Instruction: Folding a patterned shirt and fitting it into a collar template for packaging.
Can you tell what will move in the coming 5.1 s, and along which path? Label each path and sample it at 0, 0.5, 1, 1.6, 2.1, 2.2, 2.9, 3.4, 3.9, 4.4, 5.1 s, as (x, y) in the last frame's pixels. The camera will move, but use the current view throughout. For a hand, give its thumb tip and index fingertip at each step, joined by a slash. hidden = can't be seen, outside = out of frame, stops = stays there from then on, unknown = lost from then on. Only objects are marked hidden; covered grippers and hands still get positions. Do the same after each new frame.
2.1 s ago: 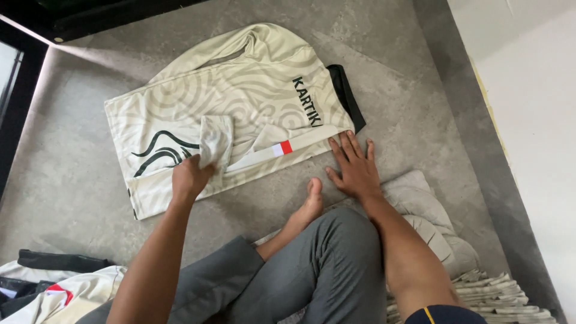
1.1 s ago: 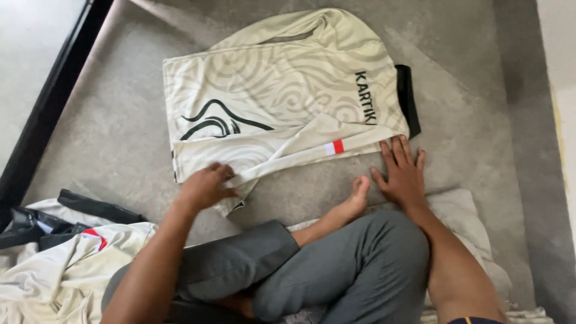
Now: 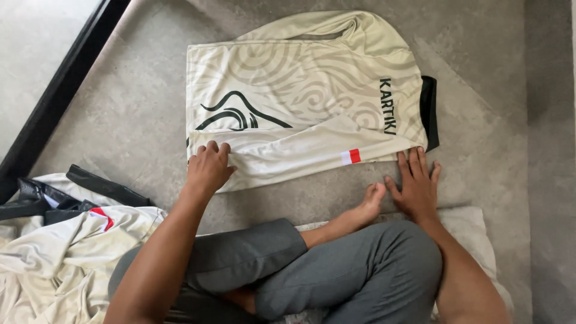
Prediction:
left hand: (232, 169)/(224, 152) (234, 155)/(227, 150) (217, 156)/(212, 150) (199, 149)/(190, 142) (196, 151)/(192, 137) (196, 151)/(191, 138) (194, 148)/(186, 137) (193, 150)/(174, 134) (307, 135)/(309, 118) (330, 104)/(329, 102) (334, 121)/(330, 103)
right hand: (386, 176)/(399, 150) (385, 176)/(400, 151) (387, 174)/(398, 155) (406, 168)/(403, 150) (402, 164)/(400, 150) (400, 162)/(401, 149) (397, 161)/(400, 144) (386, 164)/(394, 145) (395, 164)/(395, 148) stops

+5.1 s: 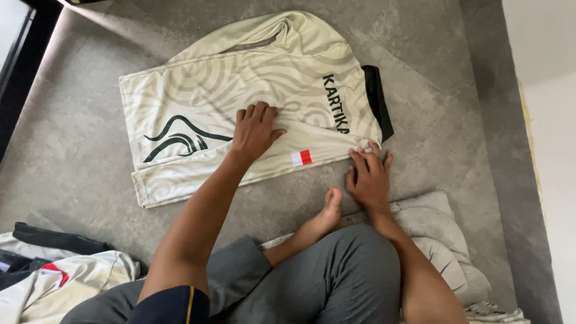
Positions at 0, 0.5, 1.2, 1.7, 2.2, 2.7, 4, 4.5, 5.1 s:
cream patterned long-sleeve shirt with black collar: (252, 112) (254, 111) (257, 115) (265, 111) (255, 112) (254, 115) (239, 127) stops
left hand: (283, 130)/(274, 113) (281, 115)/(280, 107) (317, 143)/(318, 126) (282, 186)/(271, 143) (200, 186)/(197, 154) (175, 183)/(146, 147) (137, 202)/(135, 187) (142, 193)/(133, 184) (149, 192)/(134, 184)
right hand: (352, 165)/(349, 148) (352, 166)/(350, 148) (356, 167)/(355, 145) (356, 168)/(355, 142) (353, 169)/(352, 144) (348, 172)/(351, 149) (332, 188)/(354, 157) (332, 189)/(344, 155) (333, 191)/(345, 159)

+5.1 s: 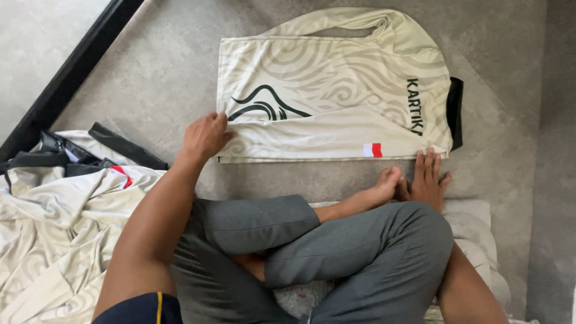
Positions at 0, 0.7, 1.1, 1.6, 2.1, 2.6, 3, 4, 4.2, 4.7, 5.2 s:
cream patterned long-sleeve shirt with black collar: (335, 96) (330, 96) (334, 94) (332, 90) (337, 94) (334, 102) (329, 118) (328, 103) (323, 107) (326, 104) (330, 118)
left hand: (231, 136)/(220, 125) (215, 130)/(203, 129) (216, 127)/(207, 131) (222, 139)/(208, 138) (231, 149)/(213, 152) (227, 154)/(214, 152) (218, 162)/(209, 161) (229, 67)/(220, 49) (227, 61)/(222, 49) (214, 50)/(213, 48) (213, 102)/(216, 99)
right hand: (400, 179)/(419, 152) (400, 178)/(415, 149) (400, 177)/(415, 148) (398, 172)/(413, 147) (404, 174)/(420, 147) (409, 178)/(423, 153) (412, 187)/(424, 165) (431, 71)/(439, 57) (417, 63)/(429, 50) (433, 51)/(433, 48) (433, 93)/(436, 80)

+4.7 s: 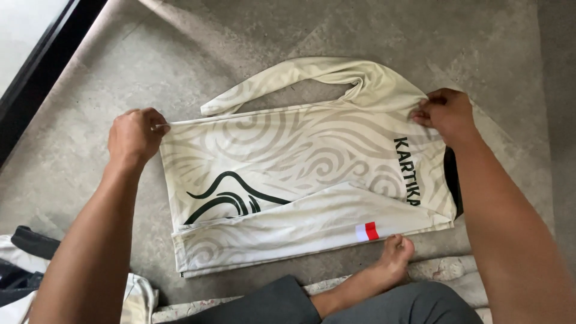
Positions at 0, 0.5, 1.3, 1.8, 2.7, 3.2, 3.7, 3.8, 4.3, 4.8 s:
cream patterned long-sleeve shirt with black collar: (308, 178) (314, 203) (314, 208) (301, 214) (302, 211) (306, 210) (303, 212) (304, 202) (300, 215) (302, 214)
left hand: (161, 129)/(160, 126) (164, 198)/(167, 193) (180, 219)/(179, 200) (174, 218)/(170, 203) (176, 214)/(177, 199) (177, 214)/(179, 200) (177, 212)/(178, 199) (176, 212)/(176, 199) (177, 202)/(162, 197) (176, 199)/(178, 184)
right hand: (425, 104)/(425, 101) (434, 160)/(435, 142) (324, 128)/(344, 101) (346, 163)/(339, 149) (384, 185)/(381, 181) (341, 201)/(328, 179) (375, 249)/(361, 239) (381, 211)/(378, 208) (420, 158)/(439, 142) (428, 158)/(422, 145)

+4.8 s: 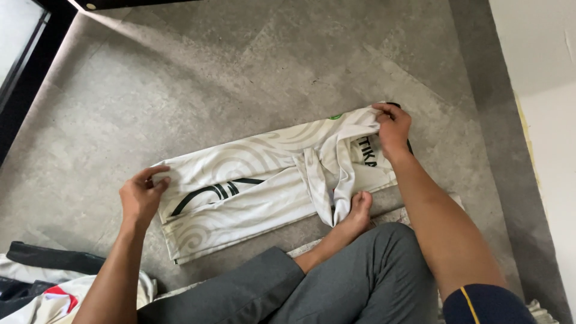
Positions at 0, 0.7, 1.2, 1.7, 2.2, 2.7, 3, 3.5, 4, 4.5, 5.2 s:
left hand: (166, 184)/(166, 171) (161, 179)/(157, 165) (151, 172)/(141, 177) (160, 178)/(145, 162) (159, 174)/(149, 161) (157, 174)/(150, 165) (163, 177)/(160, 167) (160, 175)/(158, 169) (157, 178)/(144, 164) (188, 194)/(185, 185) (186, 195)/(182, 188)
right hand: (380, 117)/(373, 106) (374, 112)/(375, 99) (366, 118)/(362, 108) (365, 122)/(361, 110) (368, 122)/(365, 109) (374, 112)/(372, 105) (374, 109)/(372, 103) (376, 107)/(378, 97) (372, 117)/(368, 108) (370, 116)/(367, 108) (375, 115)/(375, 105)

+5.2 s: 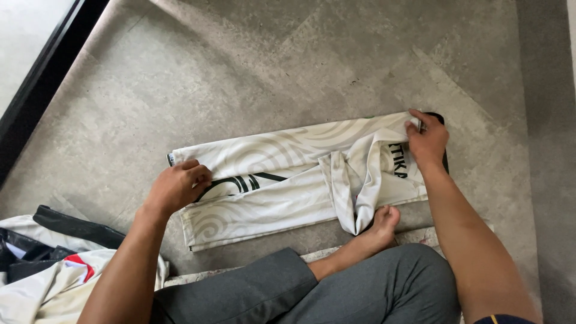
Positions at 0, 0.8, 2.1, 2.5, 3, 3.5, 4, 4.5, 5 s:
cream patterned long-sleeve shirt with black collar: (301, 176) (306, 174) (315, 176) (312, 175) (310, 171) (316, 168) (313, 171) stops
left hand: (207, 183)/(204, 176) (225, 173)/(199, 142) (343, 208)/(344, 196) (246, 186)/(241, 173) (218, 204)/(212, 192) (206, 196)/(208, 188) (200, 192)/(198, 180) (202, 180)/(195, 168) (183, 153)/(159, 135)
right hand: (411, 122)/(413, 111) (398, 126)/(410, 106) (411, 135)/(408, 121) (394, 140)/(400, 128) (398, 124)/(400, 125) (403, 123)/(404, 119) (407, 119)/(408, 118) (403, 120)/(407, 118) (396, 121)/(410, 112)

